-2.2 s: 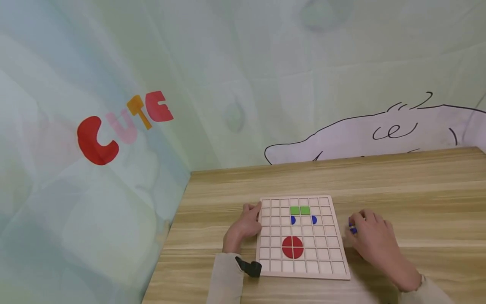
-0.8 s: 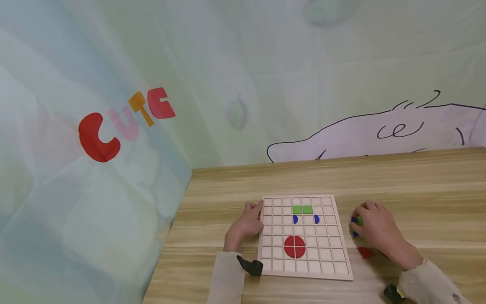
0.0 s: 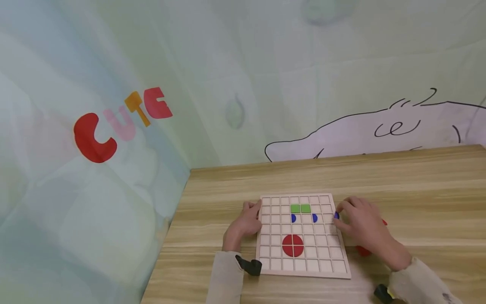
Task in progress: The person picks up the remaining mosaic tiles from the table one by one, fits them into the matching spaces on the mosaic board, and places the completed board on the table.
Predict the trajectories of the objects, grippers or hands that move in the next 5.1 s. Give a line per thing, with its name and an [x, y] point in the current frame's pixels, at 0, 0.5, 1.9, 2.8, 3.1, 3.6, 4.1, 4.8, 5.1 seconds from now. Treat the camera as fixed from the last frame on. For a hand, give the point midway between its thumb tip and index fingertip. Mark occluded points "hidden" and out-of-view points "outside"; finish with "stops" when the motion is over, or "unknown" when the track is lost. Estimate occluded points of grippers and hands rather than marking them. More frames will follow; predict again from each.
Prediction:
blue semicircle tile: [336, 215] [319, 218] [294, 226] stops
red quarter-circle tile: [363, 251] [363, 251] [363, 251] hidden hidden hidden [362, 248] [355, 246] [340, 237]
right hand: [325, 216] [308, 219] [283, 227] [304, 220] [320, 219] [346, 241] [351, 250] [344, 245] [330, 238]

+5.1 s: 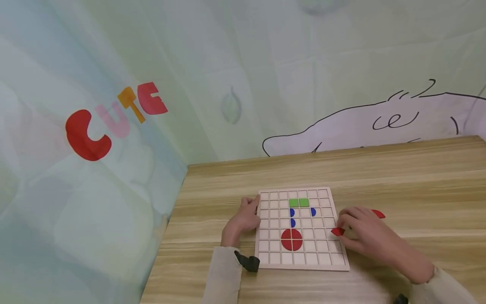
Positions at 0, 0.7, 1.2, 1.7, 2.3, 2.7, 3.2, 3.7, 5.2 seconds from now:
red quarter-circle tile: [338, 231] [312, 233] stops
right hand: [329, 233] [303, 233] [298, 234] [300, 233] [302, 230] [319, 222] [349, 217] [360, 220] [355, 220]

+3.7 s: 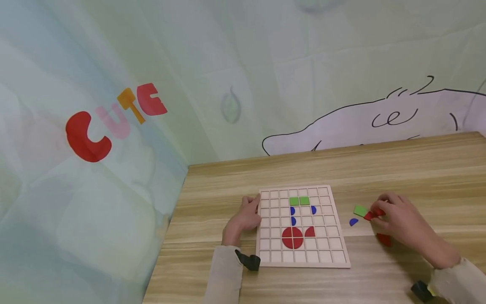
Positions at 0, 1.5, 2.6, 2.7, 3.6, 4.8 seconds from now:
red quarter-circle tile: [370, 216] [366, 217] [332, 227] [329, 230] [310, 241] [310, 241]
right hand: [360, 217] [356, 218] [322, 227] [319, 229] [303, 242] [303, 241]

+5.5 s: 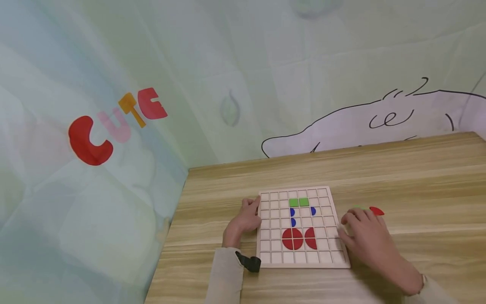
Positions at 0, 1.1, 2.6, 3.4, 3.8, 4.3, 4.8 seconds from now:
red quarter-circle tile: [377, 210] [376, 211] [345, 212] [321, 230] stops
right hand: [331, 226] [365, 216] [336, 215] [313, 231] [312, 233] [313, 233] [318, 229]

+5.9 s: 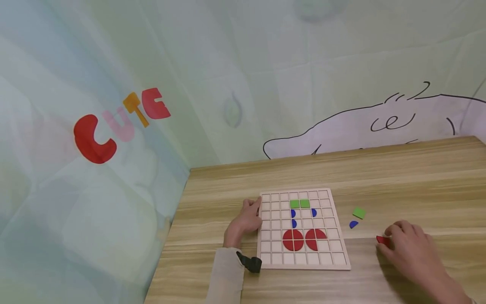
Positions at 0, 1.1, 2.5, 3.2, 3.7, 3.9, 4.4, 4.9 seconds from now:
red quarter-circle tile: [383, 241] [368, 234] [324, 245] stops
right hand: [370, 241] [358, 236] [312, 243] [312, 242] [315, 239] [323, 230] [340, 223] [341, 223]

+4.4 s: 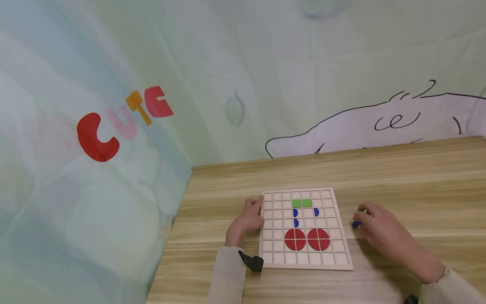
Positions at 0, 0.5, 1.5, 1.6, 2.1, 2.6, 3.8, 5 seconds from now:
blue semicircle tile: [356, 225] [356, 224] [357, 224] [356, 224] [347, 218] [334, 217] [320, 221] [319, 221]
right hand: [343, 223] [344, 223] [348, 223] [347, 223] [339, 217] [325, 215] [313, 220] [313, 226]

